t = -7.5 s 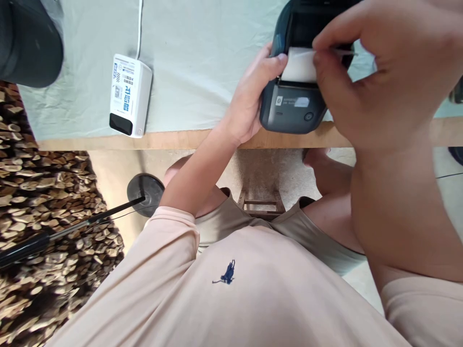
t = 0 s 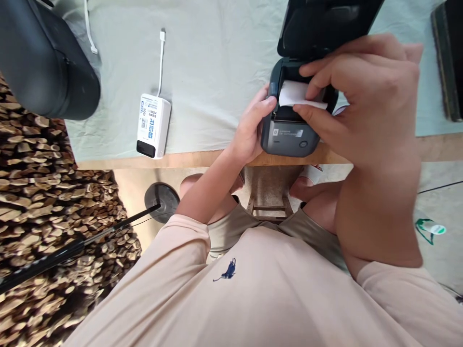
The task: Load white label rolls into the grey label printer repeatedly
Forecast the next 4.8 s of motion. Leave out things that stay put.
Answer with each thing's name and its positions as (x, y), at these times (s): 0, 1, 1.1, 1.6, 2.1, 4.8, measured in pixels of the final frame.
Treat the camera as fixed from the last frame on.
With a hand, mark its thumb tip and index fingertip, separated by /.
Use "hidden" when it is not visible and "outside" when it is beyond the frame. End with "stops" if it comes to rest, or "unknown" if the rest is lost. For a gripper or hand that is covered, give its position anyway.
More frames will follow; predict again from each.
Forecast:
grey label printer: (298, 106) (301, 103) (299, 102) (297, 116) (295, 104) (304, 103)
white label roll with wide core: (300, 94) (303, 110) (294, 132) (283, 152) (286, 135) (381, 88)
left hand: (273, 97)/(288, 88) (293, 131)/(285, 76) (291, 128)/(282, 79) (286, 118)/(299, 93) (259, 103)/(276, 105) (278, 99)/(295, 79)

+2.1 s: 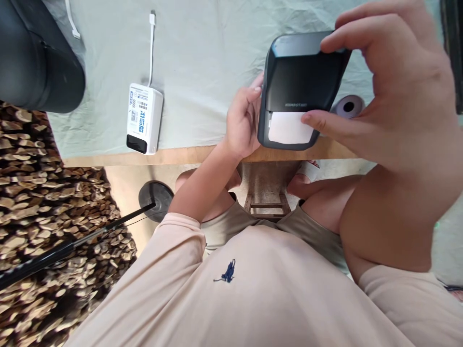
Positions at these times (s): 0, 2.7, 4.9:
grey label printer: (299, 92) (309, 91) (304, 95)
white label roll with narrow core: (348, 109) (348, 109) (407, 30)
white label roll with wide core: (289, 126) (397, 71) (397, 71)
left hand: (259, 91)/(277, 94) (281, 86)/(299, 62) (279, 91)/(292, 69)
right hand: (321, 120)/(332, 42) (400, 87)/(451, 31) (370, 73)/outside

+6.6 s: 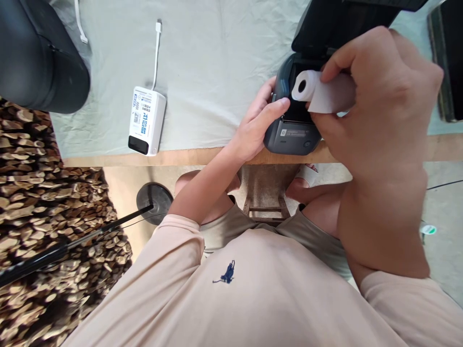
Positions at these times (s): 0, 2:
white label roll with narrow core: (323, 92) (314, 93)
left hand: (285, 100)/(297, 73) (271, 103)/(292, 69)
right hand: (329, 97)/(332, 78) (323, 107)/(314, 80)

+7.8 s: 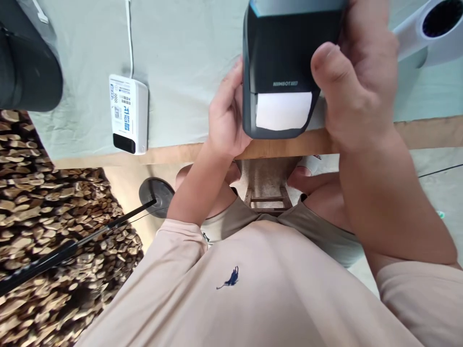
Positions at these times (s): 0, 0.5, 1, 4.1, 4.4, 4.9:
grey label printer: (288, 69) (290, 68) (303, 83) (281, 81) (285, 83) (279, 78)
white label roll with narrow core: (284, 108) (281, 115) (308, 75) (325, 110) stops
white label roll with wide core: (430, 27) (430, 27) hidden (331, 22) (313, 45) (278, 74)
left hand: (241, 60)/(278, 59) (238, 73)/(260, 76) (275, 76)/(299, 50) (259, 73)/(287, 58) (271, 80)/(276, 60) (262, 76)/(281, 68)

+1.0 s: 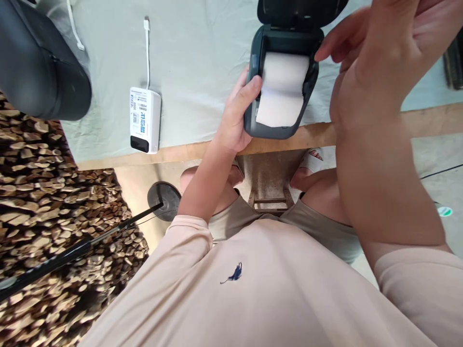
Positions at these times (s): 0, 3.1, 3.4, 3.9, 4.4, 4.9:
grey label printer: (283, 82) (265, 81) (270, 83) (264, 80) (275, 79) (271, 74)
white label roll with narrow core: (284, 75) (301, 102) stops
white label roll with wide core: hidden (300, 36) (290, 53) (263, 77) (277, 82) (272, 110)
left hand: (261, 78)/(277, 58) (248, 76)/(268, 64) (258, 81)/(262, 66) (251, 78)/(266, 72) (268, 101)/(262, 58) (253, 91)/(257, 60)

